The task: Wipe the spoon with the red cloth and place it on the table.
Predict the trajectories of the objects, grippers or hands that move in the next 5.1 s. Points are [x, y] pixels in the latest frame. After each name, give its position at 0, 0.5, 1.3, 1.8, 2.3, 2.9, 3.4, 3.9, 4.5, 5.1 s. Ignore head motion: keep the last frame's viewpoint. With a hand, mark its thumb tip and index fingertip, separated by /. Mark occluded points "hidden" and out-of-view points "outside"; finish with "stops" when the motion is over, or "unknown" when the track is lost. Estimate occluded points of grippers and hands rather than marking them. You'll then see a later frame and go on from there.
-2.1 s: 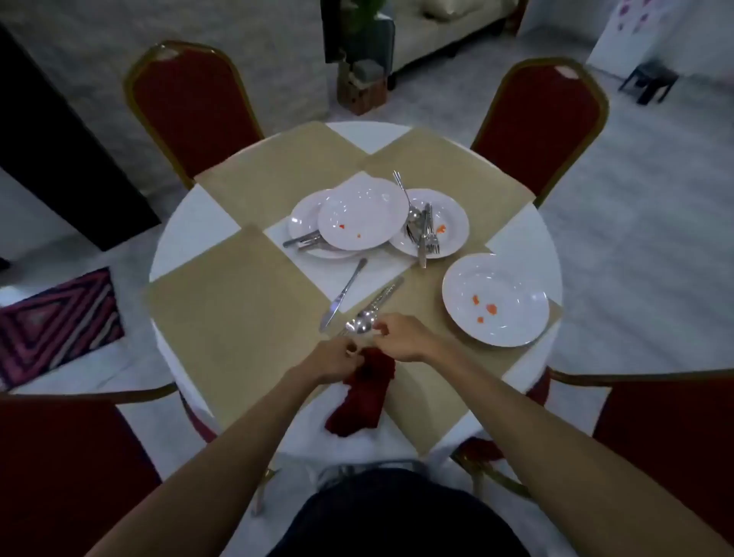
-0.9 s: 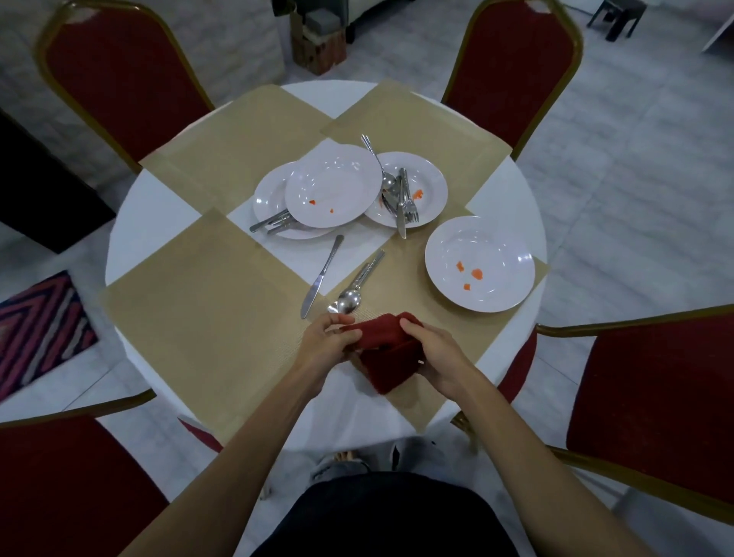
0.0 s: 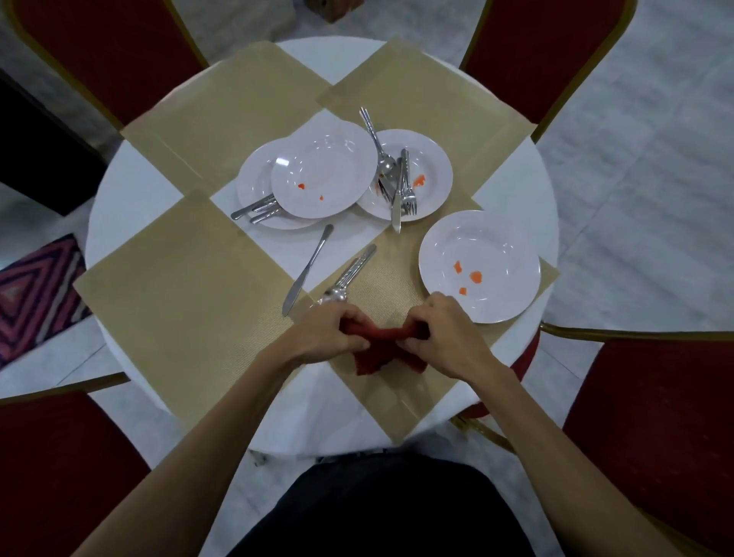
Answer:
red cloth: [385, 346] [405, 335] [384, 325] [341, 358] [328, 392] [349, 401] [406, 372] [409, 368] [410, 376] [450, 377]
metal spoon: [346, 279] [361, 264] [371, 354] [364, 396] [363, 433] [393, 444] [454, 420] [378, 322] [372, 321] [376, 361]
left hand: [366, 347]/[374, 328] [350, 273]/[345, 265] [356, 367]/[368, 361] [312, 343]/[321, 340] [316, 361]/[322, 369] [337, 354]/[344, 375] [395, 322]/[392, 354] [360, 312]/[364, 326] [383, 341]/[391, 341] [374, 366]/[382, 371]
right hand: [399, 340]/[408, 333] [409, 322]/[413, 321] [402, 321]/[376, 323] [340, 333]/[332, 339] [322, 365]/[312, 377] [346, 358]/[336, 392] [401, 327]/[391, 362] [393, 337]/[385, 350] [399, 353]/[387, 354] [450, 357]/[443, 364]

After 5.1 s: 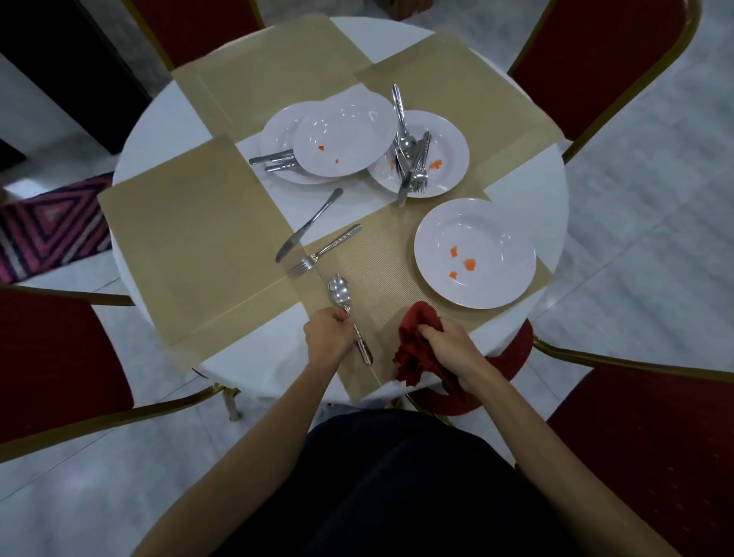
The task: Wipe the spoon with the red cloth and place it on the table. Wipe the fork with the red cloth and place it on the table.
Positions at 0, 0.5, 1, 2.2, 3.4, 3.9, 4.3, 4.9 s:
red cloth: [417, 347] [410, 345] [405, 335] [429, 287] [409, 300] [396, 318] [395, 320] [394, 324]
metal fork: [323, 250] [323, 250] [323, 250] [362, 224] [421, 307] [365, 266] [364, 269] [394, 302]
left hand: [348, 324]/[353, 329] [353, 328]/[345, 338] [347, 321]/[345, 331] [373, 190]/[370, 201] [381, 263]/[395, 256] [352, 243]/[353, 245] [347, 247]/[346, 252] [363, 250]/[364, 262]
right hand: [420, 327]/[414, 334] [414, 325]/[406, 333] [408, 312]/[402, 318] [455, 259]/[430, 264] [405, 283]/[392, 290] [391, 293]/[385, 302] [390, 299]/[387, 312] [393, 283]/[369, 306]

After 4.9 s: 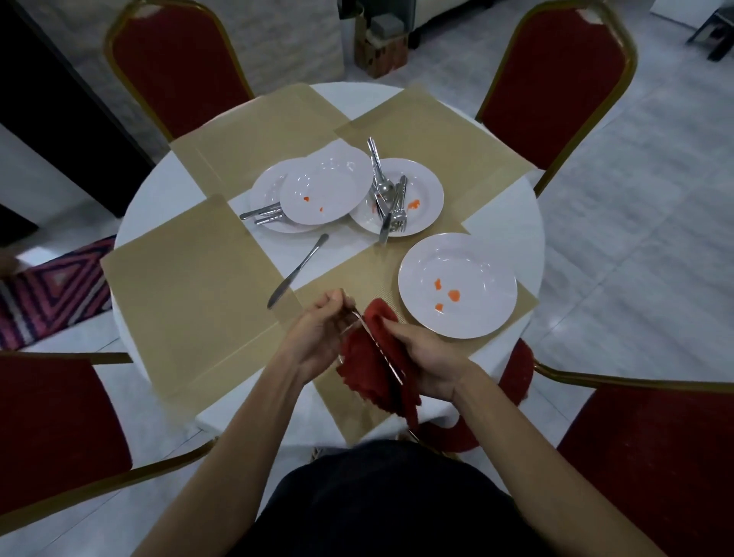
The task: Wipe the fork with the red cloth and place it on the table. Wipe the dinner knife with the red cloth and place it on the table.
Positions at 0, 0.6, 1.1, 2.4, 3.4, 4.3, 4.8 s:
red cloth: [376, 362] [380, 367] [433, 381] [415, 370] [367, 324] [306, 381] [314, 369]
metal fork: [374, 340] [345, 320] [364, 336] [366, 338] [358, 331] stops
dinner knife: [297, 271] [297, 271] [297, 271] [297, 271] [300, 273] [265, 301] [293, 290]
left hand: [344, 292]/[345, 303] [335, 295]/[343, 298] [370, 340]/[369, 346] [371, 349]/[367, 366] [308, 261]/[296, 262] [287, 303]/[282, 314] [311, 297]/[304, 313]
right hand: [372, 321]/[351, 345] [369, 342]/[365, 347] [422, 361]/[426, 367] [407, 348]/[405, 352] [360, 291]/[358, 298] [288, 346]/[284, 358] [309, 332]/[297, 342]

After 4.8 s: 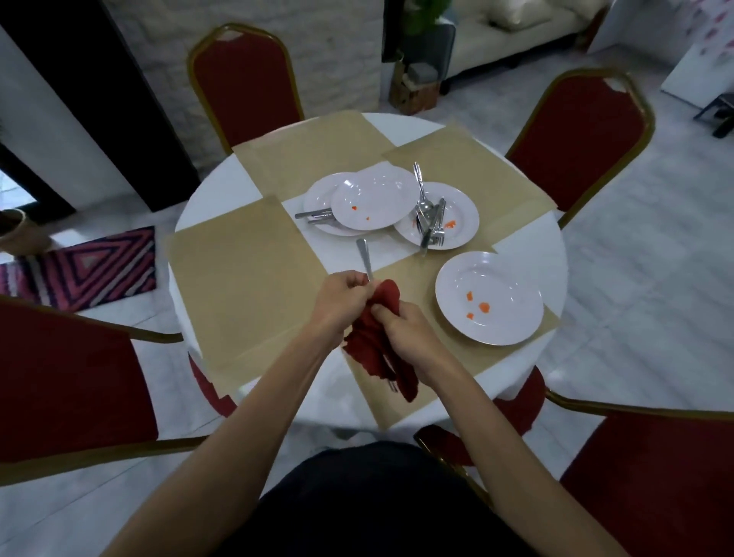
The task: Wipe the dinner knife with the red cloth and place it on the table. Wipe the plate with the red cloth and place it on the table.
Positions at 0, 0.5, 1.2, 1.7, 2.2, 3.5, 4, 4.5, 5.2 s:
red cloth: [377, 342] [407, 333] [387, 348] [411, 345] [445, 343] [494, 363] [488, 359] [518, 343] [498, 292]
dinner knife: [368, 271] [409, 279] [366, 275] [383, 257] [457, 254] [502, 290] [510, 280] [560, 270] [560, 270]
left hand: [376, 282]/[371, 293] [410, 301]/[408, 296] [367, 286]/[357, 302] [386, 276]/[380, 289] [431, 303]/[433, 313] [438, 343]/[440, 345] [434, 340]/[435, 344] [457, 298]/[444, 309] [438, 269]/[450, 280]
right hand: [377, 308]/[364, 317] [421, 293]/[390, 305] [377, 323]/[370, 328] [402, 315]/[394, 322] [437, 310]/[426, 320] [488, 343]/[484, 353] [483, 339]/[479, 350] [535, 313]/[540, 327] [467, 299]/[461, 277]

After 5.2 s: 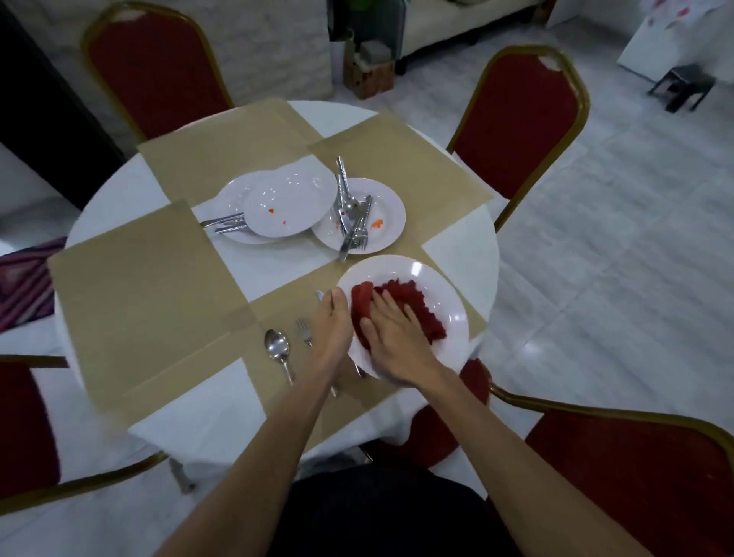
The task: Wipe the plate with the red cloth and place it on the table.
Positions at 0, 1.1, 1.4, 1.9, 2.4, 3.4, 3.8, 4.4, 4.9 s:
red cloth: [401, 308] [374, 344] [407, 330] [368, 349] [343, 346] [412, 308] [382, 301] [412, 291] [424, 281]
white plate: [401, 318] [365, 298] [366, 306] [369, 303] [376, 314] [372, 329] [357, 352] [357, 250] [376, 325]
left hand: [332, 286]/[349, 297] [287, 263]/[304, 285] [296, 259]/[305, 284] [294, 271]/[308, 294] [302, 271]/[311, 297] [315, 269]/[320, 293] [340, 299]/[351, 274] [314, 266]/[296, 251] [370, 273]/[369, 267]
right hand: [365, 318]/[364, 291] [342, 367]/[333, 336] [390, 350]/[379, 324] [344, 354]/[350, 314] [330, 350]/[326, 311] [410, 313]/[405, 304] [366, 291]/[372, 266] [402, 271]/[404, 274] [407, 289]/[420, 275]

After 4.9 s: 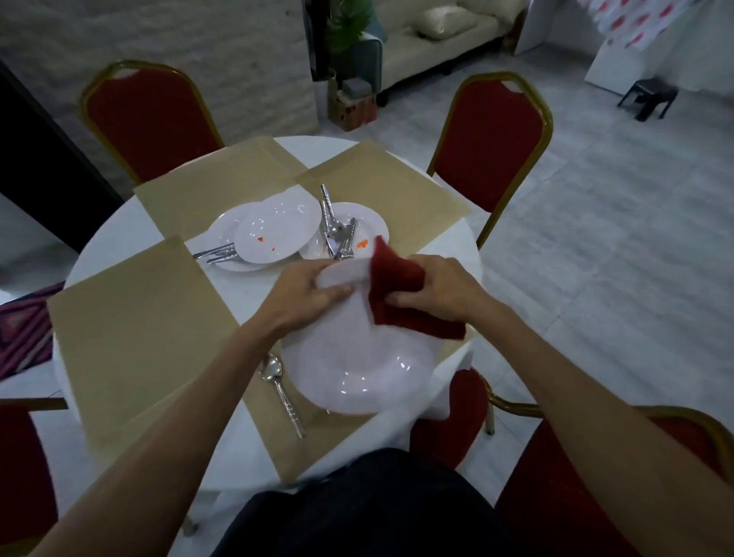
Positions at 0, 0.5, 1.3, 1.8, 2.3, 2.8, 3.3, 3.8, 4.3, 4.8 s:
red cloth: [403, 292] [408, 319] [411, 334] [348, 330] [351, 350] [414, 273] [446, 332] [435, 319] stops
white plate: [360, 336] [356, 292] [362, 301] [368, 312] [344, 318] [363, 303] [400, 334] [389, 318] [393, 312] [389, 311]
left hand: [350, 287]/[349, 282] [316, 294]/[314, 281] [311, 282]/[314, 279] [299, 279]/[321, 294] [279, 283]/[296, 301] [311, 254]/[324, 268] [339, 339]/[356, 337] [339, 319]/[349, 311] [343, 308]/[346, 313] [342, 314]/[339, 314]
right hand: [386, 300]/[399, 286] [394, 301]/[403, 310] [392, 317]/[411, 327] [336, 352]/[340, 348] [346, 373]/[345, 347] [414, 264]/[426, 269] [452, 320]/[456, 332] [438, 310]/[443, 318] [443, 305]/[445, 310] [441, 302]/[445, 307]

